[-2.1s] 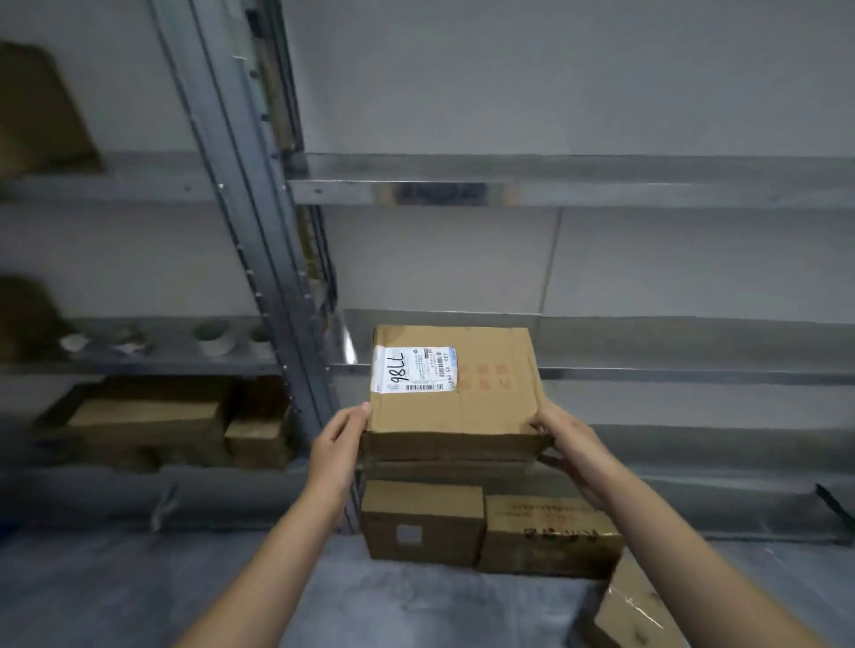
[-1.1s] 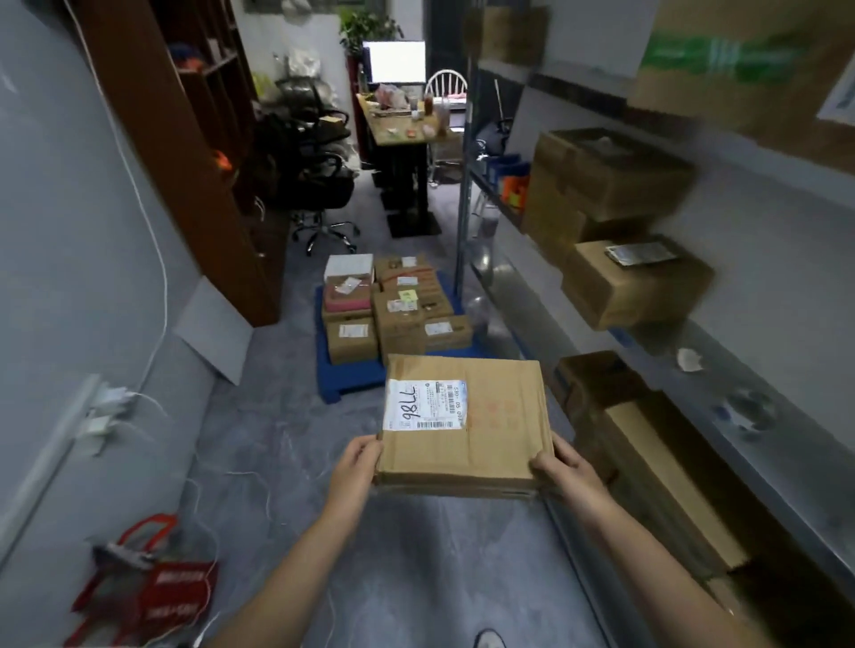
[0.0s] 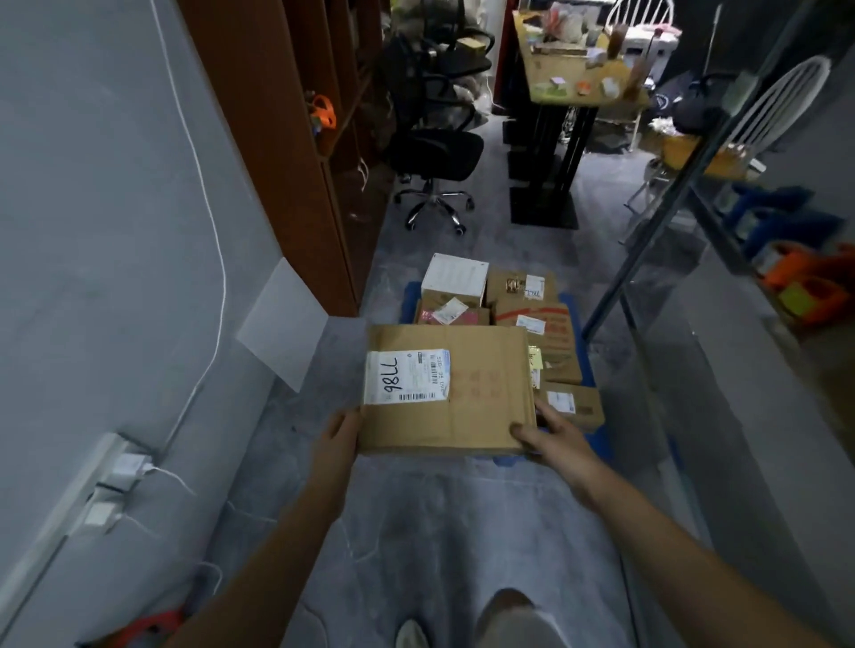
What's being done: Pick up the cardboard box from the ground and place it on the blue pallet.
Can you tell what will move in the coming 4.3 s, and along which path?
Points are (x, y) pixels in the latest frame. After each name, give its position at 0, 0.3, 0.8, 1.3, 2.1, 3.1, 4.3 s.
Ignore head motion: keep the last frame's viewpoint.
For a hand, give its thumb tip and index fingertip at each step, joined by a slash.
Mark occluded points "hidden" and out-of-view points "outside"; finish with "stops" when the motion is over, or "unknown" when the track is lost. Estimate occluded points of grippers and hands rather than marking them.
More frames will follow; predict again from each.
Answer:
brown cardboard box with white 7786 label: (448, 387) (439, 329) (443, 302) (441, 342) (441, 361) (455, 312) hidden
left hand: (363, 416)/(371, 425) (371, 356)/(380, 364) (391, 320)/(398, 322) (398, 356)/(403, 357) (404, 373)/(405, 375) (481, 276)/(485, 270) (801, 279)/outside
right hand: (513, 428)/(517, 395) (491, 364)/(491, 344) (482, 338)/(483, 323) (471, 369)/(475, 359) (475, 381)/(477, 380) (501, 284)/(506, 270) (823, 322)/outside

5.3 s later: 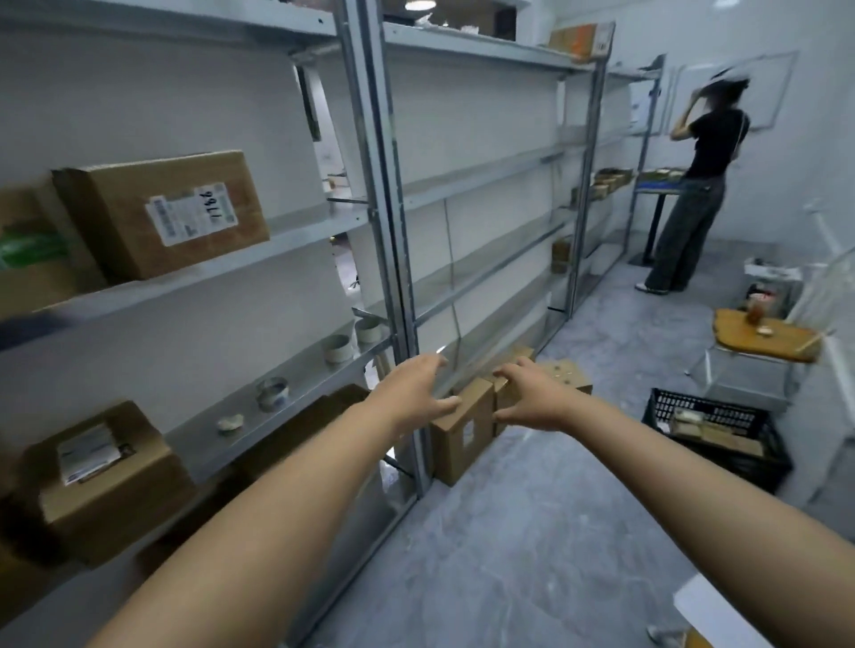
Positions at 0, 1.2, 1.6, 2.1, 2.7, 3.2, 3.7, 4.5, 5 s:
small taped cardboard box with NL logos: (566, 378) (566, 378) (566, 378) (566, 378) (566, 378) (562, 377) (571, 365) (579, 247) (556, 261)
left hand: (463, 401)/(447, 360) (582, 271)/(576, 256) (612, 261)/(602, 251) (598, 265)/(588, 260) (566, 306)/(560, 308) (549, 373)/(543, 376) (558, 356)/(557, 357) (566, 238)/(564, 235) (561, 256)/(548, 251)
right hand: (490, 416)/(492, 371) (590, 269)/(599, 255) (631, 258)/(638, 249) (610, 262)/(612, 256) (588, 300)/(589, 296) (581, 366)/(585, 366) (584, 354)/(582, 353) (601, 233)/(596, 232) (576, 244)/(570, 243)

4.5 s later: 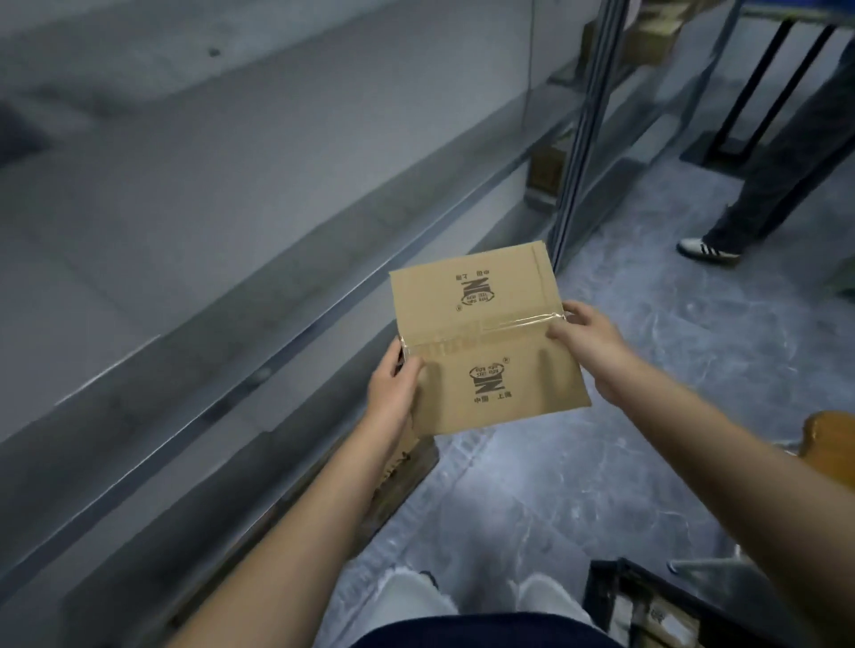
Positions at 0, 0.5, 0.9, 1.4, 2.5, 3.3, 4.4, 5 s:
small taped cardboard box with NL logos: (488, 337) (366, 437) outside hidden hidden hidden hidden hidden
left hand: (422, 353)/(425, 328) (321, 537)/(285, 495) outside unknown
right hand: (551, 329)/(543, 307) (427, 420)/(423, 385) outside unknown

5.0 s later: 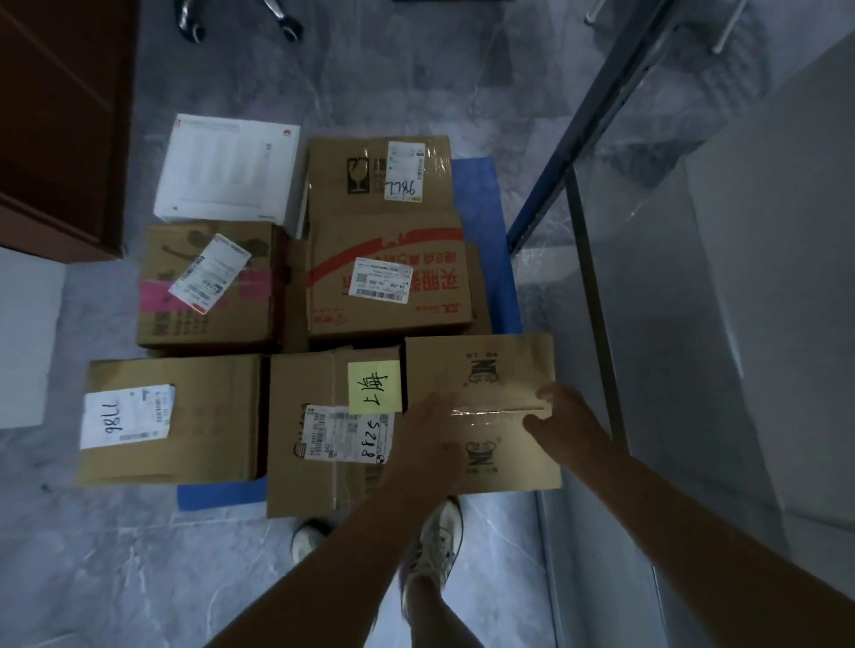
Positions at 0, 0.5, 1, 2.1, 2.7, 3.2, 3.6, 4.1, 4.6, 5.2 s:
small taped cardboard box with NL logos: (482, 413) (492, 390) stops
left hand: (444, 439)/(447, 404) outside unknown
right hand: (526, 417)/(536, 392) (240, 59)/outside unknown

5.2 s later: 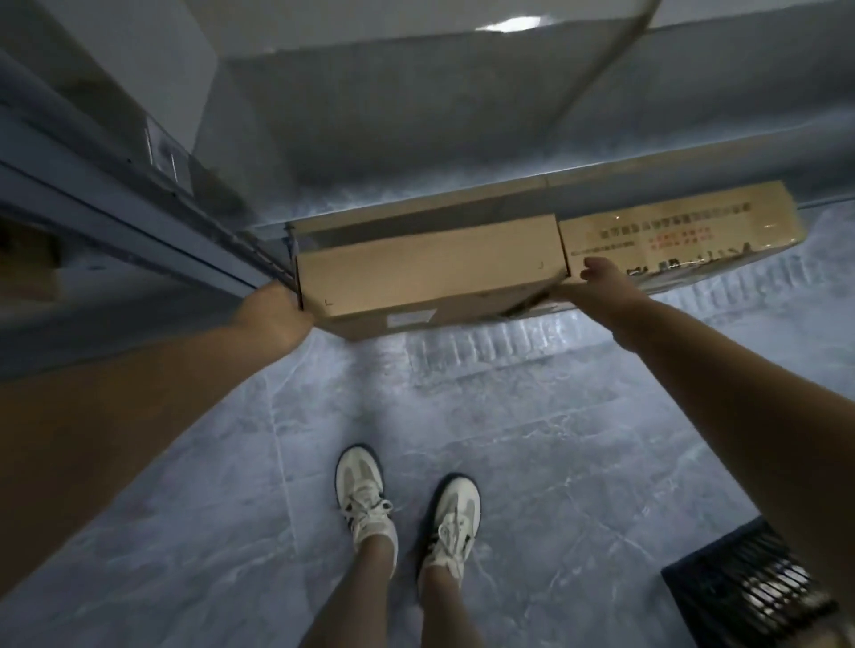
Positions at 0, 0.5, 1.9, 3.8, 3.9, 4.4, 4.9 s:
left hand: (307, 310)/(297, 318) (312, 367)/(314, 347) unknown
right hand: (549, 290)/(582, 262) (552, 310)/(558, 281) unknown

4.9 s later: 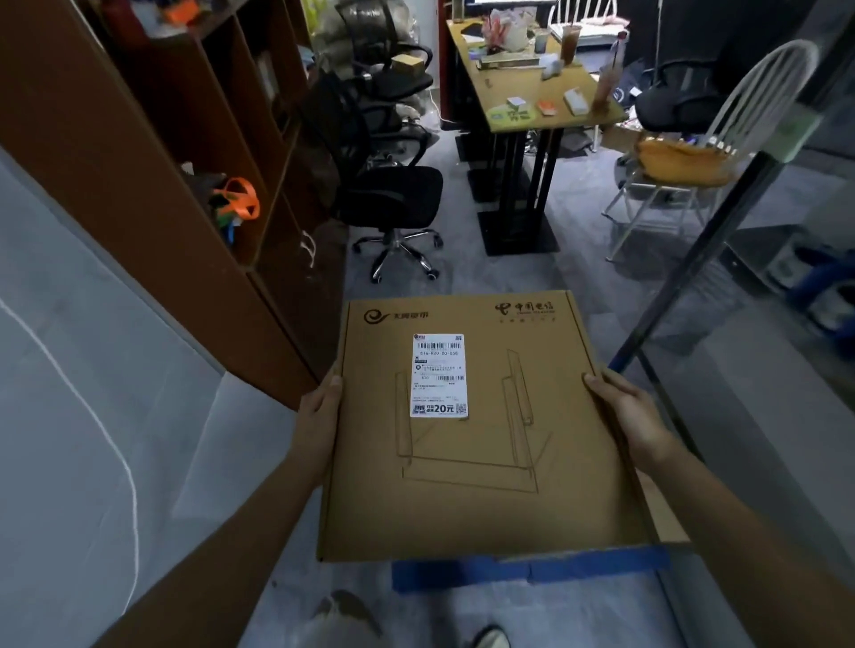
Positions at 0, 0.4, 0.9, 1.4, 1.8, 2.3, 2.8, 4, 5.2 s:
flat China Telecom cardboard box: (478, 425) (466, 374) (453, 408) (460, 414) (454, 407) (454, 407) hidden hidden hidden
left hand: (342, 373)/(355, 357) (364, 313)/(372, 309) (386, 349)/(384, 342) (396, 365)/(392, 353) (435, 359)/(434, 347) (549, 327)/(569, 302) outside unknown
right hand: (585, 378)/(578, 372) (524, 309)/(533, 297) (499, 371)/(507, 353) (504, 376)/(511, 357) (467, 370)/(484, 355) (554, 343)/(601, 320) outside unknown

